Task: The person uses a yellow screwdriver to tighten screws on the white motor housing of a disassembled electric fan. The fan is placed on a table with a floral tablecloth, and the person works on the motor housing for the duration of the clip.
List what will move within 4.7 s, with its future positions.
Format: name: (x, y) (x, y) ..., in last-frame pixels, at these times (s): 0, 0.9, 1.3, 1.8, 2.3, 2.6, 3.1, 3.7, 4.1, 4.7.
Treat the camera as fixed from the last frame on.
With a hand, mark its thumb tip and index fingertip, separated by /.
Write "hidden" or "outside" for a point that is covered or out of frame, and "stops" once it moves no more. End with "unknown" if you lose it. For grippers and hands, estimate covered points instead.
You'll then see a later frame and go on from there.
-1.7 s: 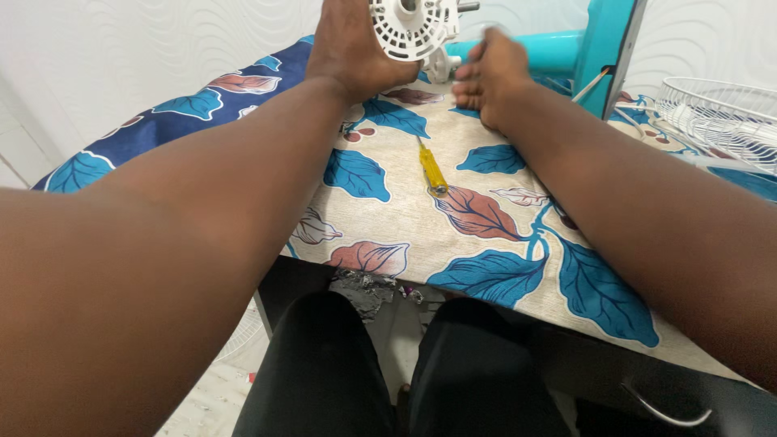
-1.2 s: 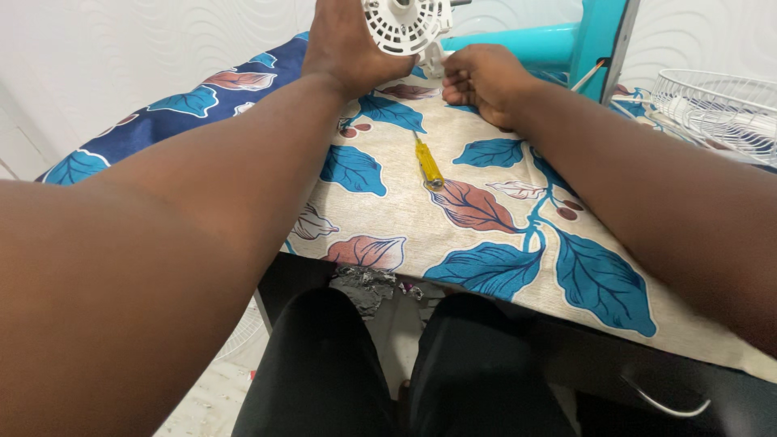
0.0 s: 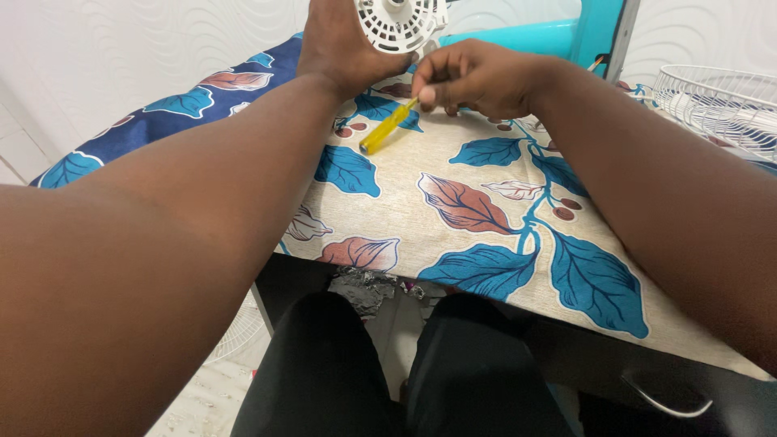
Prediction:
yellow screwdriver: (395, 120) (451, 73) (449, 69) (440, 26) (450, 40) (451, 39) (451, 39) (446, 41) (434, 41) (435, 31)
white fan motor housing: (398, 16) (410, 35) (398, 25) (398, 31) (397, 33) (396, 32) (398, 34) (402, 35) stops
left hand: (406, 53)/outside (412, 86)/(386, 3) (403, 61)/outside (400, 72)/(370, 10) (400, 76)/(369, 7) (400, 78)/(370, 6) (402, 77)/(375, 6) (407, 86)/(378, 3) (414, 93)/(385, 4) (412, 91)/(383, 8)
right hand: (420, 101)/(412, 100) (426, 47)/(428, 46) (437, 57)/(436, 42) (442, 35)/(446, 21) (446, 27)/(442, 30) (450, 24)/(444, 28) (448, 24)/(444, 26) (443, 27)/(440, 32) (430, 45)/(442, 46) (445, 33)/(444, 26)

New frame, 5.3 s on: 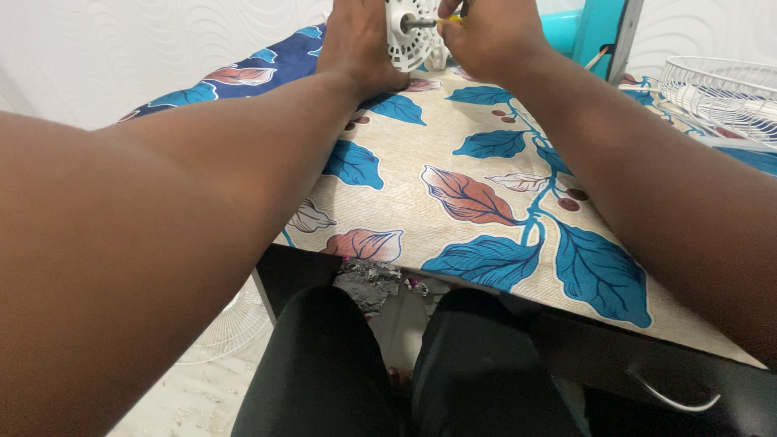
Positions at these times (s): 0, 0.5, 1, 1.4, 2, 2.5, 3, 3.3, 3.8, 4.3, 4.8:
right hand: (440, 26)/(447, 16) (450, 11)/(456, 9) (436, 21)/(458, 3) (449, 8)/(464, 19) (445, 26)/(452, 10) (440, 22)/(447, 8) (442, 27)/(457, 12) (443, 11)/(456, 9) (440, 19)/(459, 7) (449, 28)/(456, 9) (441, 24)/(460, 8)

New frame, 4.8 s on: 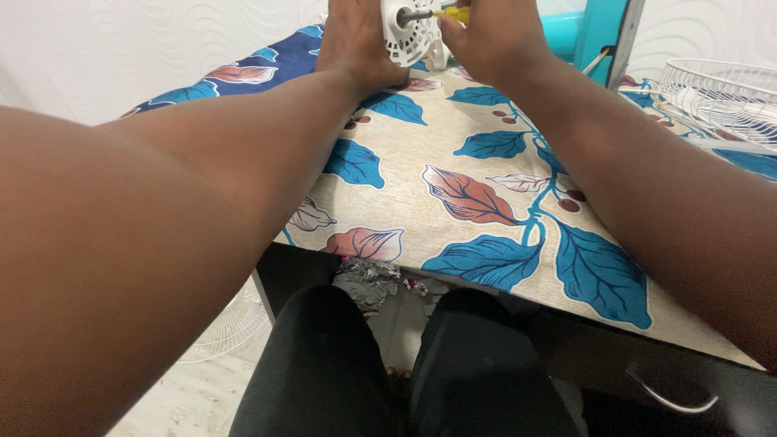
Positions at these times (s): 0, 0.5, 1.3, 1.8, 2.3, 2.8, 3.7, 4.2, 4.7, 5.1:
yellow screwdriver: (453, 13) (450, 18) (450, 23) (451, 25) (448, 27) (442, 45) (492, 20) (456, 43) (455, 33) (455, 32)
right hand: (441, 23)/(460, 8) (445, 14)/(460, 10) (438, 32)/(458, 17) (443, 38)/(459, 17) (443, 42)/(442, 7) (443, 8)/(458, 21) (479, 8)/(474, 28) (453, 32)/(441, 62) (460, 14)/(444, 54) (455, 15)/(443, 52)

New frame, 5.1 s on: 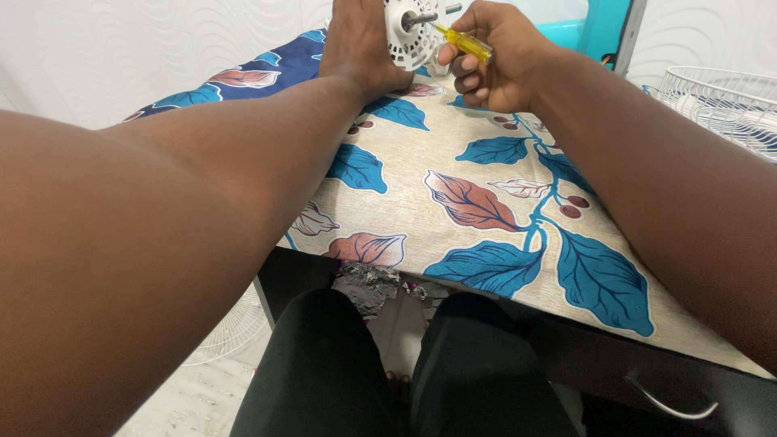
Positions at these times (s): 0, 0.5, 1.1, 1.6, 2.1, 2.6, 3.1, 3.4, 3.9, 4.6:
yellow screwdriver: (459, 40) (457, 57) (463, 25) (461, 24) (457, 28) (457, 29) (460, 28) (462, 50) (462, 53) (451, 61)
white fan motor housing: (409, 28) (409, 27) (419, 38) (424, 40) (424, 41) (422, 41) (423, 41) (425, 40) (416, 30) (408, 28)
left hand: (409, 74)/outside (411, 74)/outside (426, 90)/outside (426, 89)/(415, 1) (426, 89)/outside (424, 90)/outside (423, 90)/(408, 4) (426, 88)/(408, 3) (420, 67)/outside (405, 74)/(390, 11)
right hand: (459, 23)/(447, 59) (430, 50)/(449, 66) (440, 46)/(453, 34) (443, 47)/(451, 30) (444, 51)/(455, 35) (443, 50)/(456, 33) (446, 50)/(453, 31) (447, 86)/(449, 77) (454, 77)/(453, 82) (446, 57)/(438, 55)

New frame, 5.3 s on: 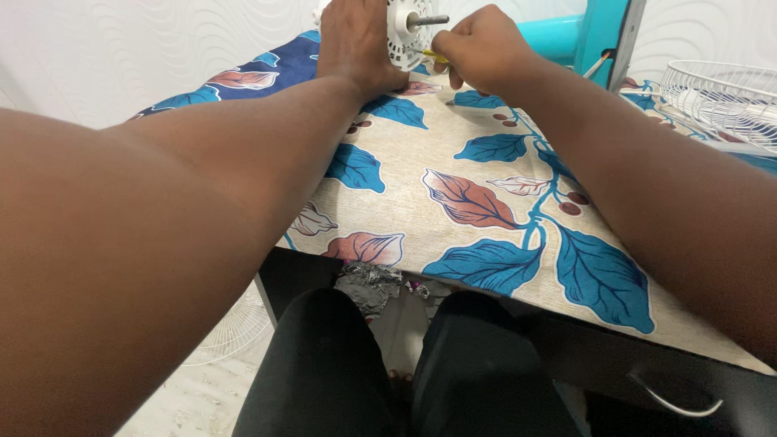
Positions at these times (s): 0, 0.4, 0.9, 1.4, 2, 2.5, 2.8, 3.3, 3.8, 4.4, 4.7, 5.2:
yellow screwdriver: (436, 56) (439, 54) (430, 47) (433, 52) (437, 47) (429, 44) (429, 40) (426, 50) (428, 48) (438, 50) (427, 51) (428, 50)
right hand: (440, 47)/(443, 67) (427, 65)/(444, 55) (432, 40)/(444, 24) (441, 44)/(450, 64) (419, 53)/(434, 45) (434, 35)/(453, 11) (432, 32)/(448, 25) (423, 47)/(452, 57) (432, 37)/(454, 54) (425, 62)/(441, 34) (428, 44)/(440, 42) (436, 41)/(444, 19)

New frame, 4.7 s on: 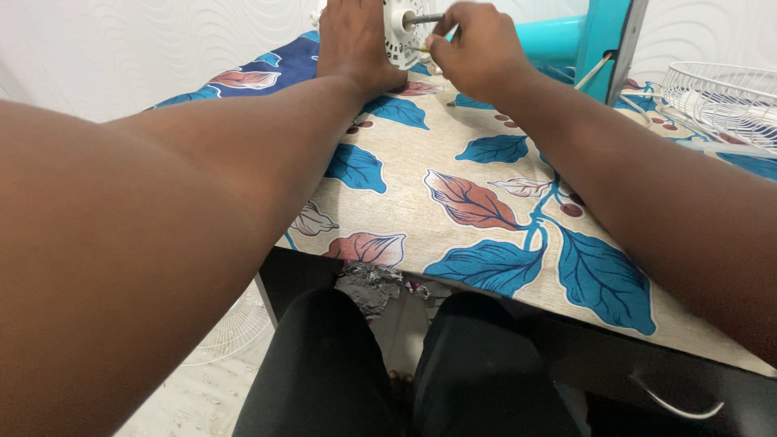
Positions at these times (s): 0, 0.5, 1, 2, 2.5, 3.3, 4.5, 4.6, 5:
right hand: (429, 43)/(441, 41) (438, 40)/(446, 18) (436, 39)/(452, 10) (428, 57)/(442, 14) (426, 58)/(439, 9) (434, 62)/(438, 56) (435, 63)/(439, 60) (437, 64)/(439, 51) (432, 55)/(442, 55)

